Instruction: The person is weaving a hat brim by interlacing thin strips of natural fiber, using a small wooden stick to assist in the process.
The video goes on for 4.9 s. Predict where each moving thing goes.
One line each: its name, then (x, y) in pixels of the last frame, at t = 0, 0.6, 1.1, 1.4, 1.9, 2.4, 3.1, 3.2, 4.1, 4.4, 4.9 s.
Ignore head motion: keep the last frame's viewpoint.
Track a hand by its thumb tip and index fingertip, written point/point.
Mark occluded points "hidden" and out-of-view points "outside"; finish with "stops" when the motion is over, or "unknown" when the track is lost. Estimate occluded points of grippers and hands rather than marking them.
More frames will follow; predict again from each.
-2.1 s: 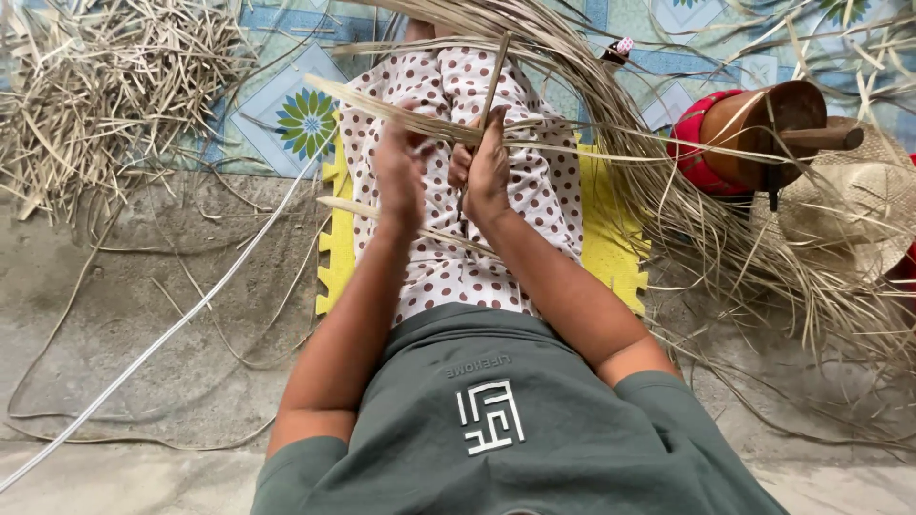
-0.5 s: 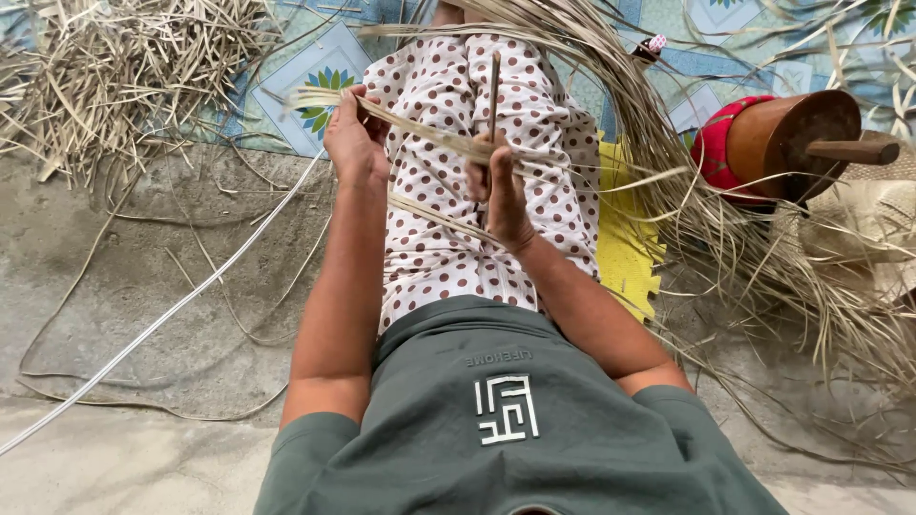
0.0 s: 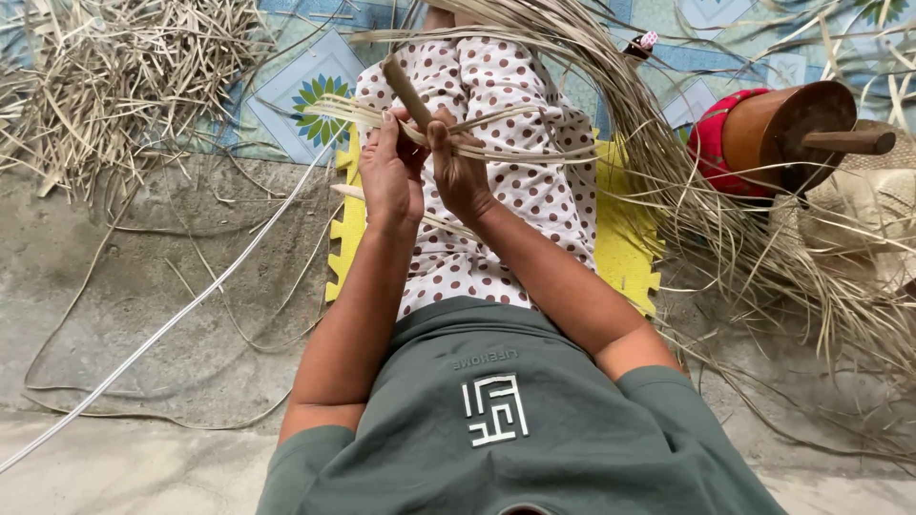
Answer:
flat wooden stick: (425, 122) (426, 166) (446, 177) (485, 173) (454, 124) (419, 140) (482, 182) (493, 183) (475, 121) (470, 129) (458, 144)
small bunch of fiber strips: (451, 143) (439, 186) (445, 199) (455, 186) (456, 141) (444, 144) (454, 196) (442, 183) (449, 145) (454, 149) (445, 161)
left hand: (387, 116)/(402, 117) (358, 108)/(371, 110) (313, 100)/(326, 103) (285, 105)/(299, 106) (368, 107)/(387, 97) (388, 112)/(398, 115) (288, 97)/(301, 96) (272, 91)/(284, 92) (398, 142)/(426, 144) (463, 140)/(482, 146) (414, 131)/(433, 135)
right hand: (433, 124)/(417, 140) (443, 158)/(422, 190) (465, 179)/(439, 207) (505, 167)/(477, 199) (431, 173)/(447, 141) (433, 136)/(414, 165) (501, 182)/(472, 212) (512, 181)/(482, 215) (488, 127)/(471, 148) (472, 139)/(455, 135) (466, 148)/(451, 154)

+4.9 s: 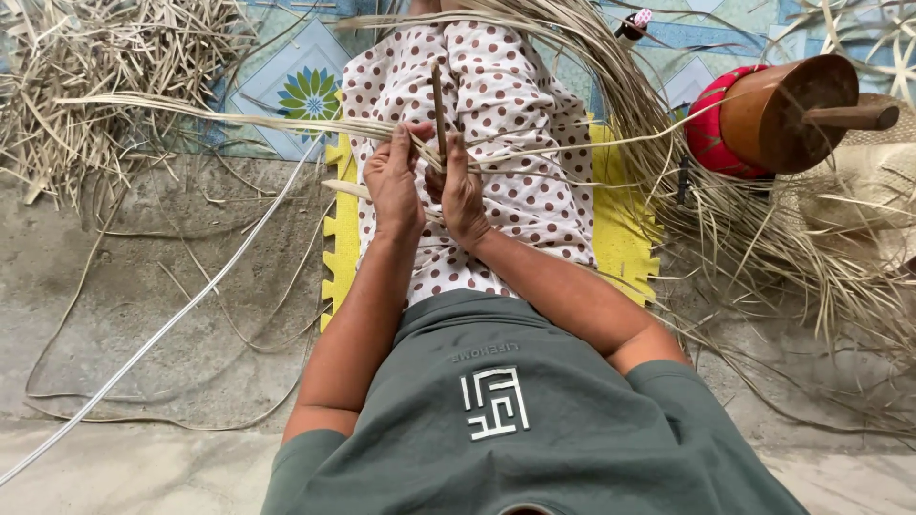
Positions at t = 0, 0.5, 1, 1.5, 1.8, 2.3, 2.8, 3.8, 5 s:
flat wooden stick: (441, 136) (463, 154) (513, 119) (526, 124) (498, 142) (490, 147) (500, 156) (478, 162) (499, 151)
small bunch of fiber strips: (429, 154) (425, 163) (449, 137) (491, 148) (493, 171) (499, 165) (474, 180) (478, 187) (475, 194)
left hand: (395, 125)/(416, 127) (344, 115)/(364, 114) (369, 137)/(394, 157) (325, 115)/(292, 86) (503, 173)/(486, 184) (503, 178)/(505, 197) (445, 195)/(441, 213) (462, 200)/(461, 205) (467, 214)/(458, 188)
right hand: (449, 140)/(435, 146) (484, 146)/(459, 196) (531, 119)/(497, 160) (544, 119)/(514, 166) (517, 136)/(490, 174) (497, 149)/(485, 205) (507, 139)/(505, 180) (494, 139)/(474, 196) (515, 128)/(499, 186)

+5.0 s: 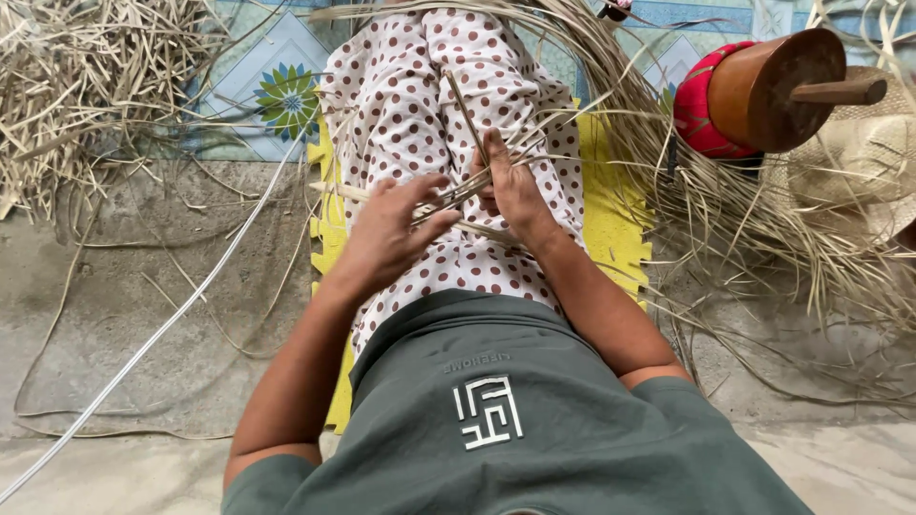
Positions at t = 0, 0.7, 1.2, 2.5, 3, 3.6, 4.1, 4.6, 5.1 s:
flat wooden stick: (479, 146) (438, 170) (440, 163) (537, 123) (430, 168) (474, 171) (467, 171) (460, 175) (487, 173)
small bunch of fiber strips: (458, 190) (447, 171) (444, 170) (447, 164) (439, 182) (444, 201) (444, 205) (467, 192) (443, 207)
left hand: (451, 212)/(441, 186) (439, 185)/(448, 208) (434, 183)/(443, 207) (410, 189)/(419, 209) (439, 191)/(445, 213) (405, 212)/(407, 231) (383, 216)/(385, 203) (464, 200)/(463, 212) (401, 217)/(401, 238)
right hand: (495, 122)/(482, 182) (446, 172)/(447, 211) (448, 165)/(467, 205) (544, 112)/(522, 145) (440, 164)/(451, 222) (485, 154)/(479, 195) (479, 159)/(471, 201) (470, 170)/(460, 217) (495, 156)/(486, 194)

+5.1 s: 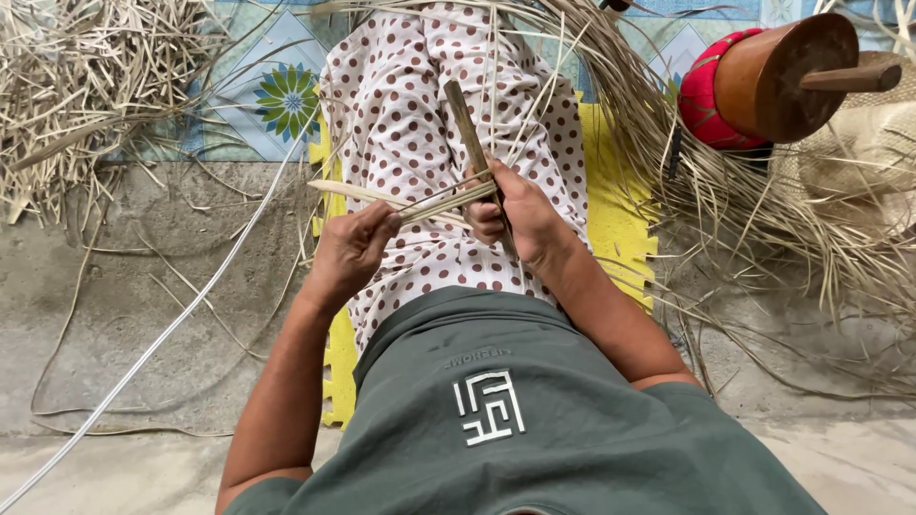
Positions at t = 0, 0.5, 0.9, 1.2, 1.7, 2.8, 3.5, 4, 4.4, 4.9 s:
flat wooden stick: (481, 169) (540, 141) (563, 129) (672, 97) (420, 180) (408, 161) (450, 157) (422, 159) (418, 168) (434, 173)
small bunch of fiber strips: (437, 205) (426, 197) (397, 178) (177, 199) (386, 168) (414, 177) (382, 193) (408, 205) (422, 195) (378, 214)
left hand: (395, 215)/(395, 236) (356, 218)/(355, 239) (304, 199)/(300, 215) (161, 184)/(186, 196) (381, 165)/(388, 156) (414, 183)/(421, 201) (333, 205)/(344, 223) (394, 210)/(388, 186) (420, 197)/(428, 209) (364, 222)/(364, 236)
right hand: (488, 152)/(480, 190) (550, 124)/(539, 161) (578, 114)/(564, 149) (676, 90)/(650, 117) (425, 165)/(424, 208) (424, 147)/(425, 194) (459, 133)/(452, 179) (436, 156)/(436, 199) (426, 165)/(424, 202) (441, 152)/(437, 196)

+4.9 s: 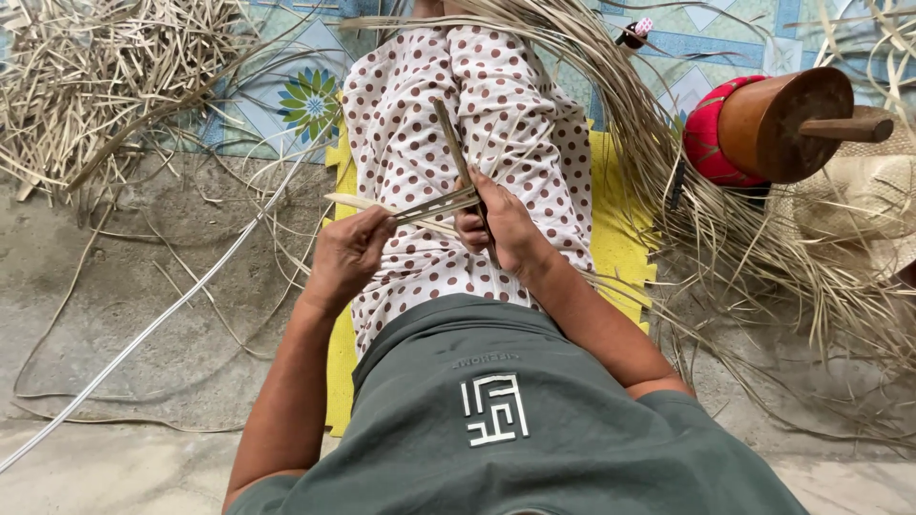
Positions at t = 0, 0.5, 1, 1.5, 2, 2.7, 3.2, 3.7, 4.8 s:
flat wooden stick: (467, 180) (551, 150) (401, 195) (471, 143) (623, 98) (765, 154) (777, 167) (786, 176) (586, 231)
small bunch of fiber strips: (408, 215) (268, 227) (389, 163) (417, 190) (289, 247) (501, 153) (461, 193) (647, 224) (546, 210)
left hand: (392, 221)/(391, 235) (273, 228)/(281, 239) (375, 191)/(389, 210) (400, 211)/(407, 235) (287, 222)/(298, 241) (299, 141)/(281, 150) (83, 24)/(98, 65) (443, 158)/(435, 160) (494, 179)/(505, 173)
right hand: (475, 160)/(467, 203) (549, 142)/(536, 173) (416, 200)/(383, 169) (478, 151)/(458, 125) (618, 92)/(604, 66) (762, 120)/(749, 143) unknown

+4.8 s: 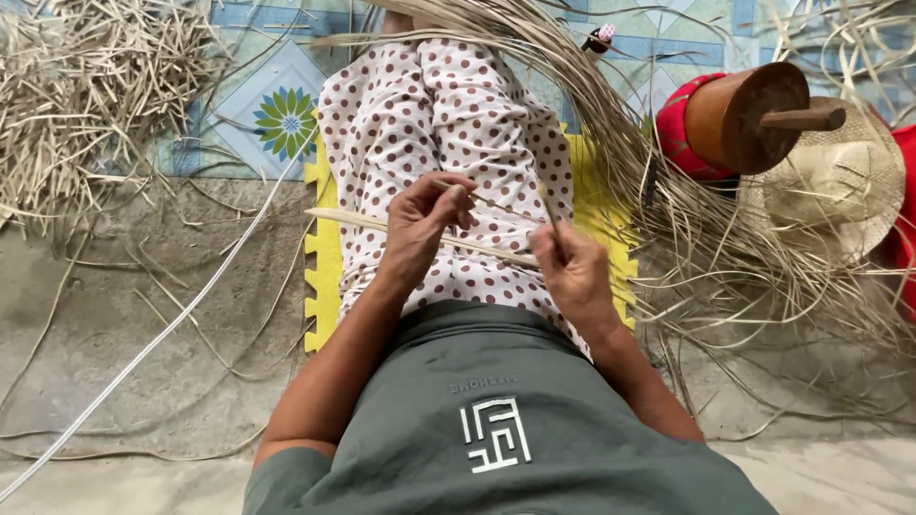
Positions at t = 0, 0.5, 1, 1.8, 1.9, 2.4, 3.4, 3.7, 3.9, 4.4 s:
flat wooden stick: (555, 236) hidden hidden (436, 142) (424, 134) (395, 153) (425, 158) (430, 162) (439, 161) (436, 127)
small bunch of fiber strips: (515, 217) (731, 286) (620, 151) (618, 176) (591, 153) (545, 193) (521, 178) (481, 183) (456, 188) (498, 158)
left hand: (461, 190)/(473, 184) (456, 248)/(473, 230) (510, 192)/(503, 201) (450, 188)/(451, 186) (422, 173)/(423, 158) (389, 156)/(390, 156) (282, 148)/(312, 149) (238, 153)/(265, 154) (199, 153)/(226, 150) (370, 148)/(399, 131)
right hand: (528, 244)/(523, 247) outside outside (453, 166)/(419, 171) (451, 142)/(414, 167) (397, 153)/(381, 168) (445, 159)/(422, 193) (453, 161)/(428, 195) (460, 160)/(435, 201) (444, 133)/(417, 157)

